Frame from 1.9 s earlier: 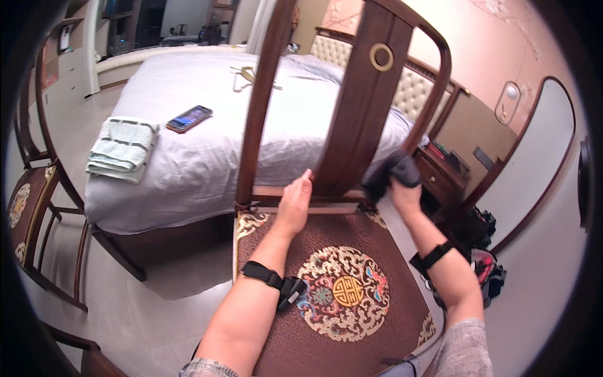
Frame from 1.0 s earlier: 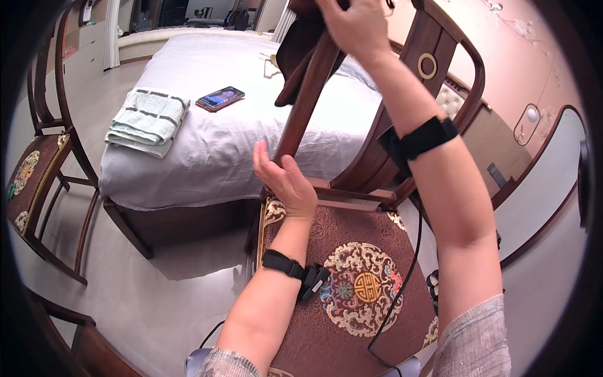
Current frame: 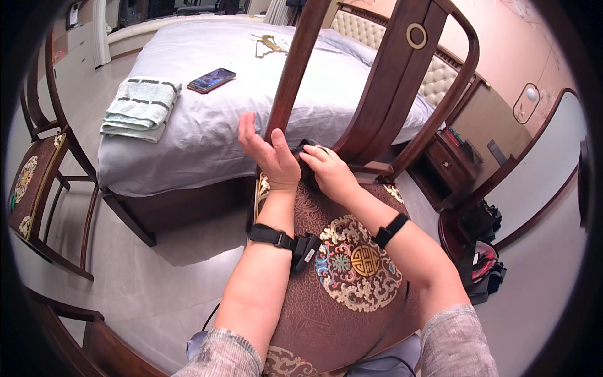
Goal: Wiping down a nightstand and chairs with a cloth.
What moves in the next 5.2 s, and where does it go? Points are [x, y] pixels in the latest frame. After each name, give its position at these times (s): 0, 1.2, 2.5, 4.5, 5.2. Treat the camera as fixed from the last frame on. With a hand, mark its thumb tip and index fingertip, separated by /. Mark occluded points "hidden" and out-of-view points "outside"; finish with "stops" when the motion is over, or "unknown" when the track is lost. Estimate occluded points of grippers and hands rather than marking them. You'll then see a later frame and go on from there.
wooden chair with embroidered cushion: [344, 207] [344, 207] [344, 207] [341, 216] [331, 225]
brown and gray cleaning cloth: [307, 156] [357, 158] hidden [371, 353] [381, 362]
right hand: [317, 168]/[302, 151] [373, 147]/[362, 135] [491, 269]/[495, 253] [404, 314]/[385, 304] [414, 309]/[396, 301]

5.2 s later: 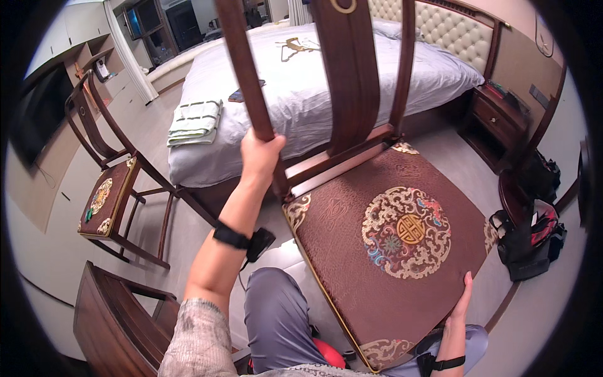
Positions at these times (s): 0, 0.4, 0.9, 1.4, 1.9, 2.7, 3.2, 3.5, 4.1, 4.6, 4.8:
wooden chair with embroidered cushion: [377, 193] [344, 209] [313, 212] [312, 211] [331, 200] [324, 204] stops
brown and gray cleaning cloth: [437, 335] [442, 341] [443, 318] [443, 294] [441, 271] [482, 299] [469, 302] [463, 312] [460, 271] [458, 266] [459, 274]
left hand: [287, 133]/[280, 129] [225, 197]/[214, 186] [186, 240]/[173, 235] [184, 231]/[172, 224] [200, 236]/[151, 238] [355, 313]/[350, 280] [369, 320]/[376, 292] [400, 313]/[410, 286] [402, 313]/[399, 279] [431, 333]/[435, 292] [426, 329]/[433, 293]
right hand: [470, 275]/[455, 268] [469, 247]/[453, 246] [443, 206]/[430, 213] [442, 213]/[430, 222] [440, 210]/[428, 226] [515, 252]/[508, 258] [485, 268]/[480, 268] [471, 281]/[465, 280] [468, 236]/[462, 238] stops

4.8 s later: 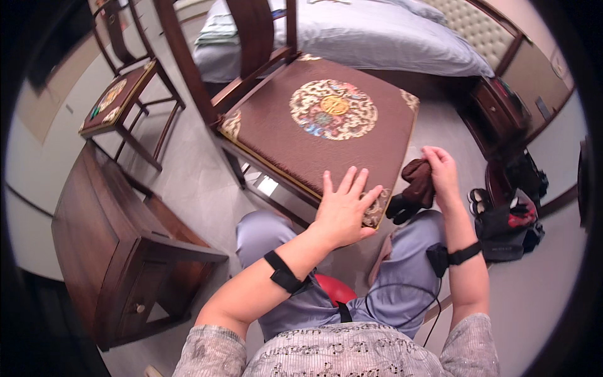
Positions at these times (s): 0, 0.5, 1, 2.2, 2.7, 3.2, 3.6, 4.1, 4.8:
wooden chair with embroidered cushion: [297, 99] [299, 106] [303, 103] [308, 108] [327, 112] [330, 118] [324, 109] [320, 97] [343, 133]
brown and gray cleaning cloth: [413, 188] [418, 178] [412, 168] [403, 161] [425, 144] [413, 124] [416, 122] [412, 124] [467, 140]
red rolling stool: [332, 288] [332, 288] [332, 288] [332, 288] [332, 288] [332, 288] [332, 288] [332, 288] [426, 227]
left hand: [371, 231]/[379, 186] [371, 238]/[380, 194] [380, 236]/[376, 191] [369, 204]/[361, 191] [365, 209]/[358, 198] [360, 215]/[354, 202] [358, 215]/[349, 204] [397, 243]/[380, 243] [420, 267]/[410, 279]
right hand: [426, 147]/[422, 151] [420, 136]/[414, 142] [401, 134]/[404, 137] [389, 126]/[385, 133] [414, 119]/[412, 124] [404, 91]/[400, 103] [401, 102]/[391, 96] [399, 109]/[385, 98] [463, 147]/[453, 137]

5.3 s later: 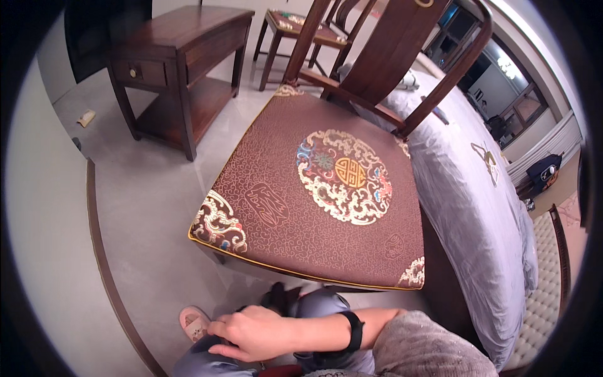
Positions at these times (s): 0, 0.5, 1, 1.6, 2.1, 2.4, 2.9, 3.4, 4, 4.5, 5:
brown and gray cleaning cloth: [273, 302] outside outside outside outside outside outside outside outside outside hidden
red rolling stool: [278, 371] [318, 363] outside [414, 375] stops
left hand: [230, 357]/[216, 351] outside outside outside outside outside outside outside outside outside unknown
right hand: [213, 349]/[213, 328] outside/[211, 363] outside outside outside outside outside outside outside outside unknown

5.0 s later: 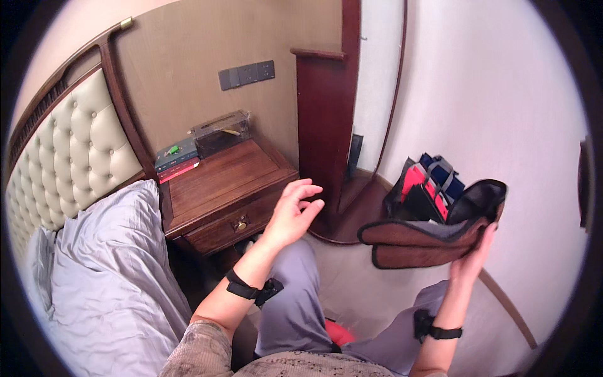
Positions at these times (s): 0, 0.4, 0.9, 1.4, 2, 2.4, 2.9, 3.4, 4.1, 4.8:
brown and gray cleaning cloth: [435, 234] [387, 232] [357, 112] [349, 185] [353, 226] [366, 215] stops
bunch of black, red and blue tote bags: [426, 190] [426, 190] [426, 190] [426, 190] [426, 190] [426, 190] [424, 206] [450, 231] outside outside
left hand: [319, 205]/[319, 190] [329, 175]/[327, 166] [329, 137]/[323, 134] [337, 152]/[321, 163] [355, 213]/[345, 209] [360, 213]/[355, 206] [372, 217]/[365, 209] [379, 211]/[373, 203] [371, 208]/[365, 200] [376, 201]/[376, 192]
right hand: [491, 224]/[486, 212] [404, 201]/[393, 196] [349, 120]/[351, 113] [341, 191]/[339, 185] [340, 232]/[347, 232] [359, 222]/[361, 213] [430, 216]/[440, 214] [462, 250]/[469, 253] outside outside

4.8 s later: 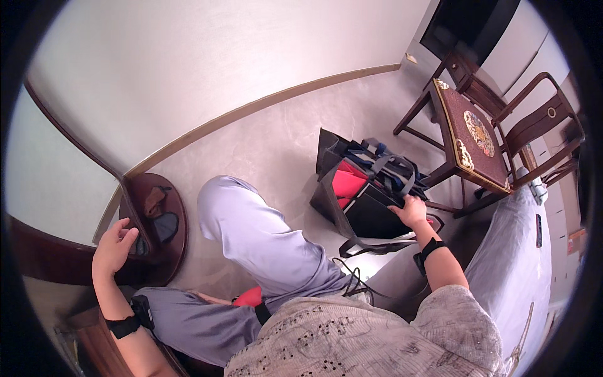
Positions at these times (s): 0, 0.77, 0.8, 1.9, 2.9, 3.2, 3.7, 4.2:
bunch of black, red and blue tote bags: [369, 190] [365, 188] [365, 188] [403, 209] [419, 243] [414, 244] [397, 192] [379, 189]
left hand: [134, 230]/[127, 220] [148, 250]/[141, 229] [150, 251]/[143, 229] [174, 245]/[166, 230] [176, 232]/[170, 216] [168, 238]/[162, 222] [188, 245]/[179, 226] [164, 239]/[160, 234]
right hand: [389, 208]/[405, 203] [390, 217]/[399, 205] [390, 217]/[399, 206] [402, 234]/[416, 222] [420, 269]/[434, 273] [413, 271]/[424, 267] [401, 225]/[419, 227] [405, 226]/[414, 223]

